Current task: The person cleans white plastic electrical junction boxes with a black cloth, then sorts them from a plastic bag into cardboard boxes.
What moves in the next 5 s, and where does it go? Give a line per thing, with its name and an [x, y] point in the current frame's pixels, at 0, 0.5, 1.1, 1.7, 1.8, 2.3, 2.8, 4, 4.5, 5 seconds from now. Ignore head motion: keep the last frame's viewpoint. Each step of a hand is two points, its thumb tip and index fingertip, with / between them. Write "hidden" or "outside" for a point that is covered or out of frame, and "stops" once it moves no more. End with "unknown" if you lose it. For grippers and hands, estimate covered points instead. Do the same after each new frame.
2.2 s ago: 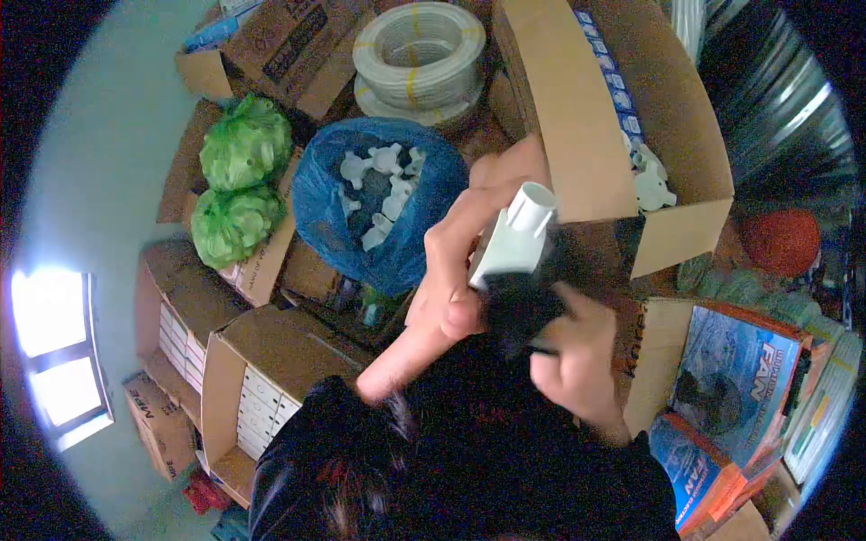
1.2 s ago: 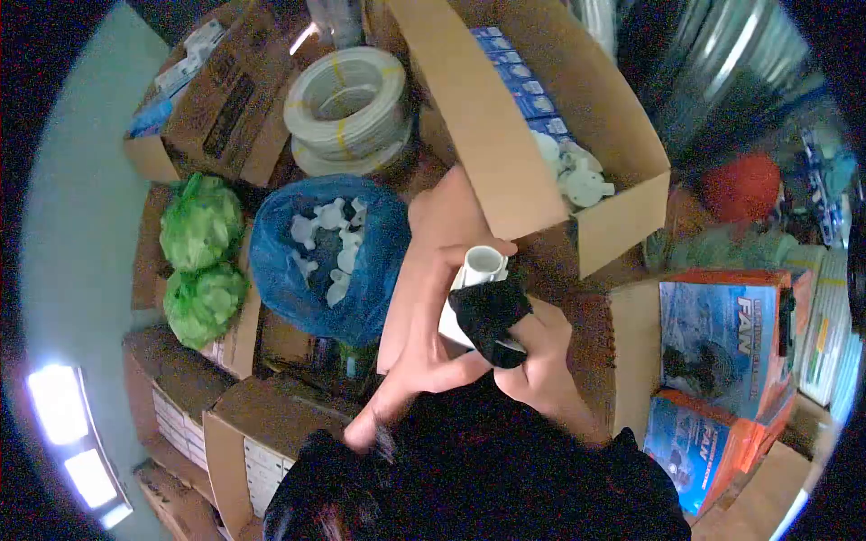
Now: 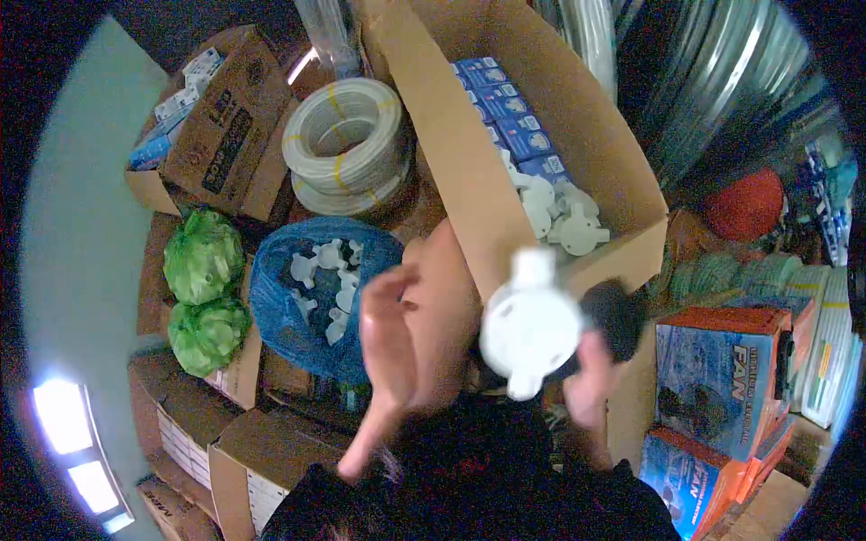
black cloth: [612, 319] [555, 221] [633, 196] [616, 255] [612, 292] [472, 364] [451, 360] [497, 379] [518, 353] [531, 344]
white plastic junction box: [530, 329] [560, 193] [576, 228] stops
white plastic junction box: [303, 269] [303, 269] [303, 265] [340, 250] [336, 262] [368, 361] [388, 359] [417, 394] [418, 370] [447, 351]
left hand: [371, 311]/[399, 271] [343, 308]/[333, 301] [327, 277]/[316, 270] [329, 281]/[336, 237] [337, 297]/[341, 241] [359, 398]/[392, 297] [387, 418]/[391, 321] [396, 437]/[416, 351] [366, 349]/[400, 305] [398, 345]/[437, 317]
right hand: [565, 331]/[595, 291] [549, 233]/[562, 204] [623, 197]/[617, 201] [647, 252]/[671, 238] [672, 292]/[658, 263] [459, 409]/[454, 379] [471, 350]/[457, 336] [440, 385]/[440, 358] [471, 340]/[476, 312] [468, 328]/[476, 300]

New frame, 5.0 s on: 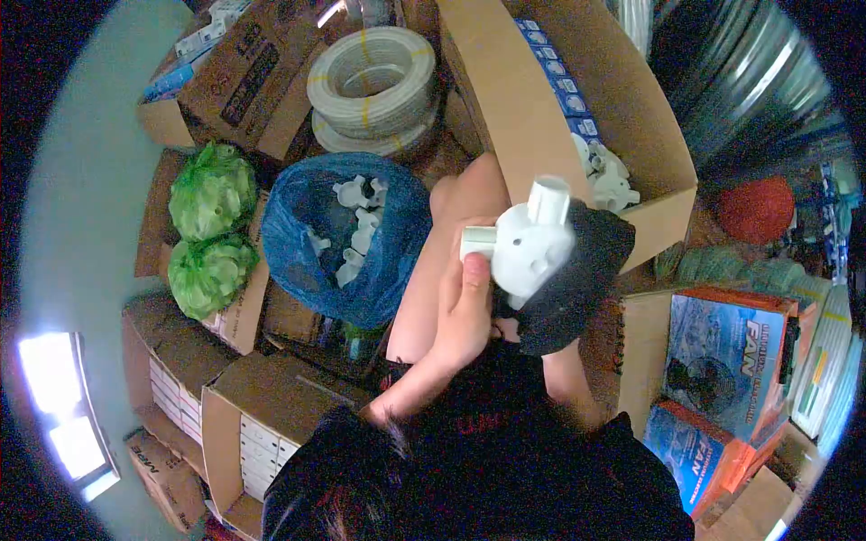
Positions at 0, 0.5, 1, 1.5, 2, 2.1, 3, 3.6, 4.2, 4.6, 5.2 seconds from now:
black cloth: [579, 277] [552, 297] [605, 295] [563, 301] [628, 274] [607, 275] [510, 286] [505, 309] [515, 283] [509, 303] [511, 292]
white plastic junction box: [529, 250] [481, 243] [459, 242] [437, 233] [444, 230] [441, 230] [453, 244] [454, 263] [475, 259] [461, 267] [479, 263]
left hand: [463, 251]/[498, 233] [441, 219]/[483, 205] [386, 207]/[469, 176] [363, 212]/[434, 180] [390, 206]/[453, 185] [387, 208]/[448, 187] [404, 237]/[427, 182] [442, 286]/[434, 221] [424, 236]/[460, 208] [406, 242]/[444, 209] [438, 232]/[459, 210]
right hand: [519, 254]/[525, 229] [521, 294]/[529, 253] [551, 300]/[560, 256] [564, 299]/[576, 254] [620, 313]/[633, 274] [629, 325]/[640, 287] [497, 331]/[483, 280] [475, 351]/[469, 314] [508, 312]/[522, 294] [477, 345]/[479, 301] [488, 332]/[501, 314]

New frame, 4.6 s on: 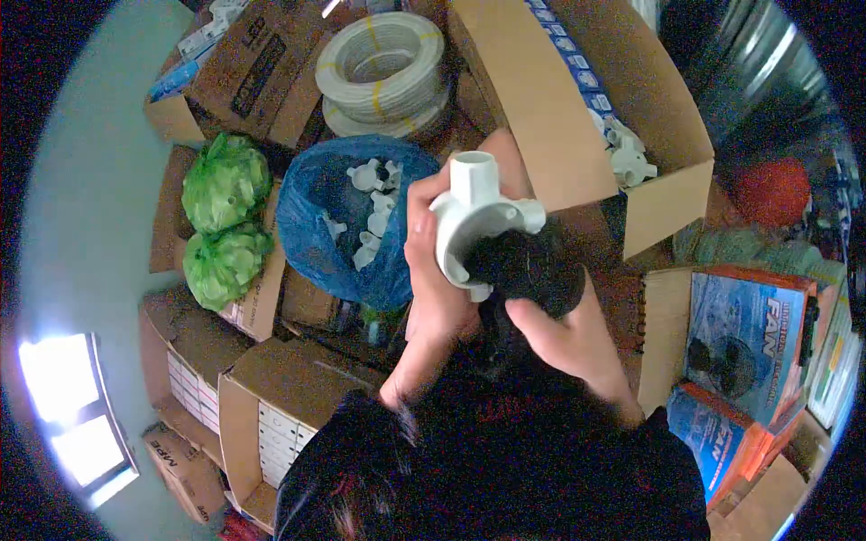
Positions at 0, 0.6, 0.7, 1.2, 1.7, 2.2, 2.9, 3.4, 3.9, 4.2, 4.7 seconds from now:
black cloth: [530, 270] [531, 262] [537, 280] [558, 260] [522, 278] [579, 259] [607, 279] [577, 276] [633, 259] [666, 183] [678, 131]
white plastic junction box: [480, 233] [497, 227] [492, 226] [479, 239] [505, 223] [458, 214] [461, 222] [481, 287] [551, 244] [634, 125] [629, 164]
left hand: [422, 207]/[460, 175] [455, 198]/[475, 178] [441, 201]/[468, 173] [417, 227]/[454, 185] [475, 193]/[505, 183] [419, 187]/[468, 165] [420, 171]/[477, 164] [506, 253]/[522, 262] [526, 236]/[526, 174] [316, 175]/[305, 167] [373, 217]/[361, 202]
right hand: [498, 315]/[499, 269] [509, 304]/[522, 285] [508, 311]/[520, 281] [530, 293]/[545, 281] [498, 306]/[502, 262] [549, 283]/[558, 232] [605, 301]/[590, 278] [547, 324]/[533, 273] [613, 247]/[600, 234] [655, 125]/[671, 128] [652, 124]/[658, 113]

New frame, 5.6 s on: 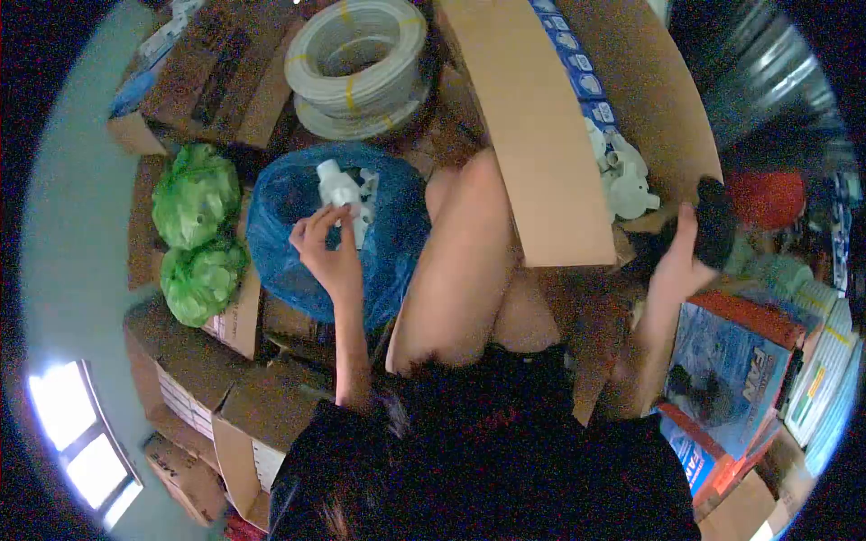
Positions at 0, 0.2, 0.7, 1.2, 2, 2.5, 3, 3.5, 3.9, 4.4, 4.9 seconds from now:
black cloth: [710, 227] [618, 284] [571, 329] [555, 365] [578, 347] [571, 357] [537, 395] [541, 377] [549, 336] [590, 338] [541, 342]
white plastic junction box: [340, 191] [391, 177] [474, 265] [469, 353] [410, 311] [458, 330] [449, 349] [460, 352] [472, 331] [469, 342] [446, 312]
left hand: [347, 220]/[345, 213] [395, 231]/[395, 223] [484, 327]/[506, 328] [534, 411]/[387, 272] [403, 409]/[368, 216] [431, 373]/[433, 241] [415, 352]/[469, 303] [358, 288]/[493, 302] [474, 382]/[457, 285] [441, 397]/[426, 281] [419, 374]/[419, 259]
right hand: [688, 206]/[700, 193] [570, 280]/[588, 240] [531, 328]/[527, 300] [497, 368]/[519, 341] [546, 371]/[543, 330] [515, 380]/[525, 340] [526, 417]/[509, 386] [502, 409]/[502, 383] [522, 358]/[534, 343] [558, 350]/[569, 306] [494, 349]/[508, 339]

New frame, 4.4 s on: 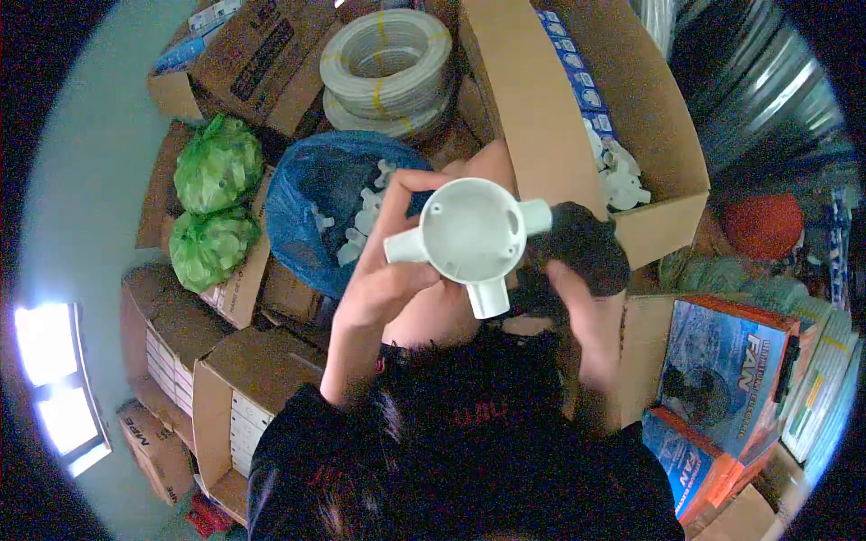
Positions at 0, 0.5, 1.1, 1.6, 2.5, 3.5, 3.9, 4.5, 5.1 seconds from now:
black cloth: [579, 252] [536, 283] [531, 313] [494, 255] [466, 272] [460, 235] [475, 242] [499, 270] [576, 267]
white plastic junction box: [471, 230] [455, 208] [438, 198] [447, 221] [448, 241] [429, 220] [429, 218] [438, 235] [506, 224]
left hand: [442, 267]/[439, 175] [426, 234]/[435, 169] [359, 209]/[443, 126] [426, 233]/[451, 165] [377, 239]/[458, 185] [382, 223]/[437, 174] [392, 235]/[442, 171] [389, 250]/[452, 181] [427, 210]/[469, 157]
right hand: [550, 263]/[558, 222] [491, 287]/[504, 279] [532, 327]/[544, 357] [476, 285]/[487, 265] [464, 318]/[477, 306] [463, 290]/[481, 278] [460, 285]/[485, 280] [483, 299]/[490, 273] [562, 250]/[550, 239]

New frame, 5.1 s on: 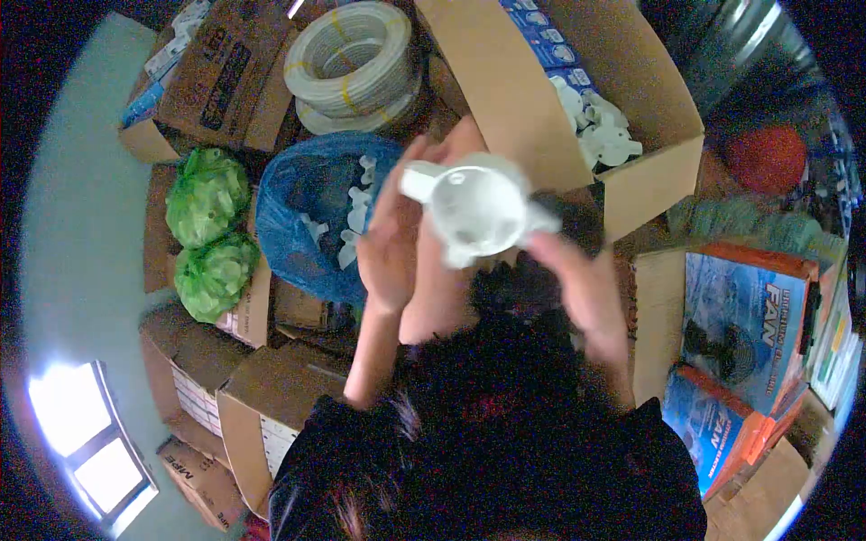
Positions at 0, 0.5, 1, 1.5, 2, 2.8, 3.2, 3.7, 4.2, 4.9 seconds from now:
black cloth: [558, 243] [656, 106] [644, 105] [650, 105] [656, 108] [498, 264] [497, 251] [489, 264] [514, 227] [559, 232]
white plastic junction box: [478, 207] [611, 115] [598, 123] stops
white plastic junction box: [315, 230] [315, 230] [315, 230] [307, 231] [308, 225] [291, 243] [310, 245] [259, 191] [316, 172] [426, 186]
left hand: [376, 215]/[422, 144] [274, 231]/[282, 223] [342, 241]/[323, 226] [335, 252]/[324, 243] [346, 236]/[326, 235] [313, 226]/[362, 150] [345, 236]/[387, 155] [380, 244]/[399, 160] [453, 272]/[444, 190] [496, 271]/[323, 200]
right hand: [538, 228]/[525, 216] [622, 100]/[663, 120] [612, 102]/[657, 132] [617, 102]/[663, 132] [624, 99]/[668, 141] [453, 292]/[458, 250] [451, 287]/[459, 235] [462, 300]/[458, 265] [445, 265]/[477, 195] [494, 252]/[512, 214]

